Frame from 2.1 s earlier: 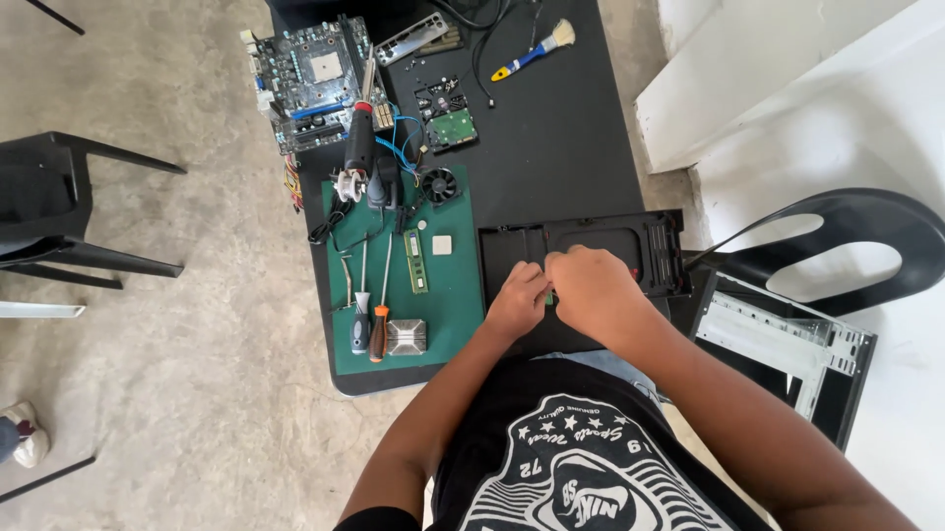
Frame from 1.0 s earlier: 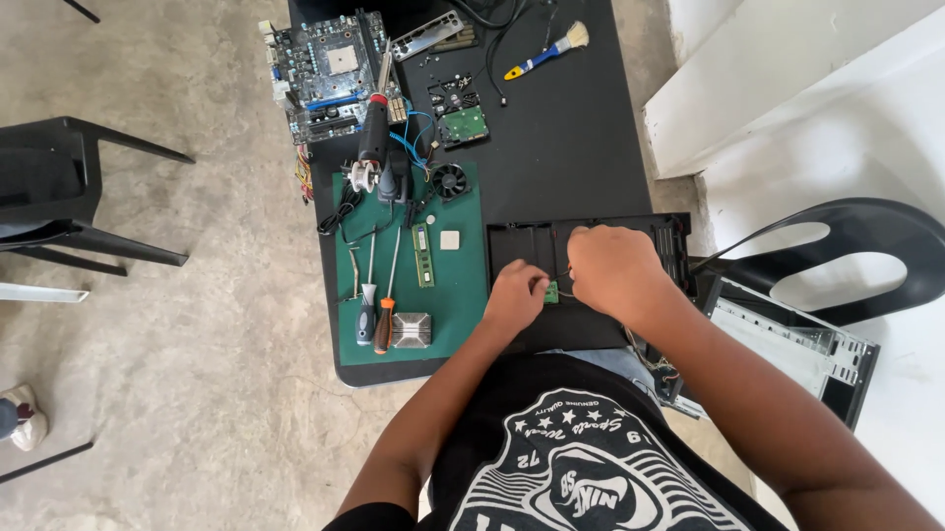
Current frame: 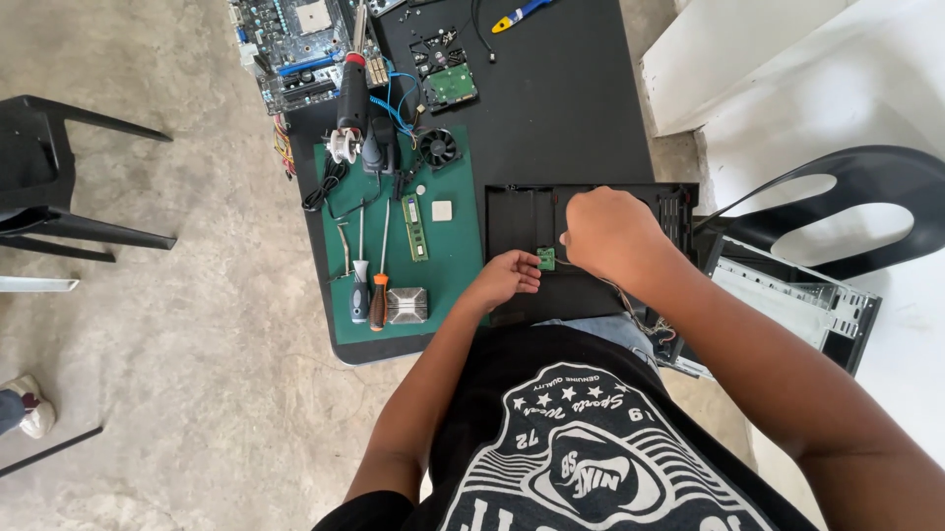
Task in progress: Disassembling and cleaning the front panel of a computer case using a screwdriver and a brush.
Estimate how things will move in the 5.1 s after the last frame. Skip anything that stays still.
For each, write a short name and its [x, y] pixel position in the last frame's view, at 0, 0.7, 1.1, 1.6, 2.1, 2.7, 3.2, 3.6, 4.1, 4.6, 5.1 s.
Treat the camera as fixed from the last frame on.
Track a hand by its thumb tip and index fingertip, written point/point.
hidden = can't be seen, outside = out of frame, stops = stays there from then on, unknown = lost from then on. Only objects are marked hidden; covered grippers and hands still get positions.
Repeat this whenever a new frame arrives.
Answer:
orange and black screwdriver: hidden [585, 237] [636, 251] [637, 292] [667, 281] [653, 280] [669, 267] [658, 279] [642, 282] [640, 282] [618, 274]
left hand: [517, 278]/[538, 263] [526, 257]/[520, 263] [519, 253]/[526, 248] [493, 236]/[498, 231] [499, 243]/[500, 234] [516, 244]/[507, 237] [554, 251]/[550, 247] [568, 269]/[564, 265] [565, 273]/[562, 271] [565, 275]/[562, 272] [556, 268]/[559, 269]
right hand: [577, 229]/[595, 253] [592, 254]/[605, 233] [660, 263]/[666, 249] [663, 315]/[669, 294] [698, 298]/[697, 272] [679, 303]/[674, 283] [697, 284]/[690, 264] [680, 300]/[675, 280] [664, 309]/[660, 284] [659, 307]/[656, 283] [651, 294]/[622, 274]

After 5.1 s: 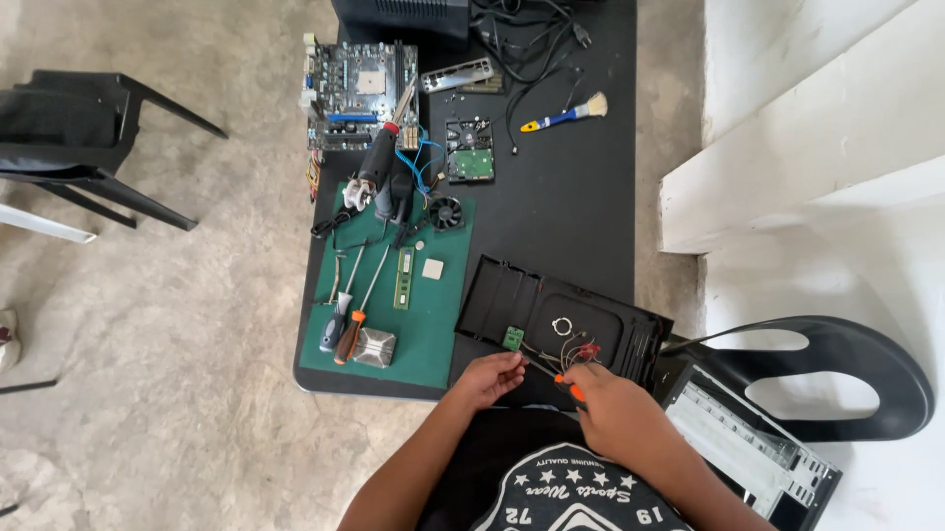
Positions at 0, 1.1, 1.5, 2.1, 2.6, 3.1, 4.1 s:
left hand: [520, 356]/[524, 357] [501, 340]/[500, 350] [516, 352]/[509, 352] [535, 348]/[530, 331] [515, 345]/[522, 346] [520, 348]/[517, 342] [506, 346]/[514, 356]
right hand: [587, 409]/[567, 382] [504, 340]/[535, 361] [505, 338]/[531, 354] [537, 344]/[560, 370] [512, 351]/[534, 357] [502, 352]/[544, 366] [522, 343]/[531, 359]

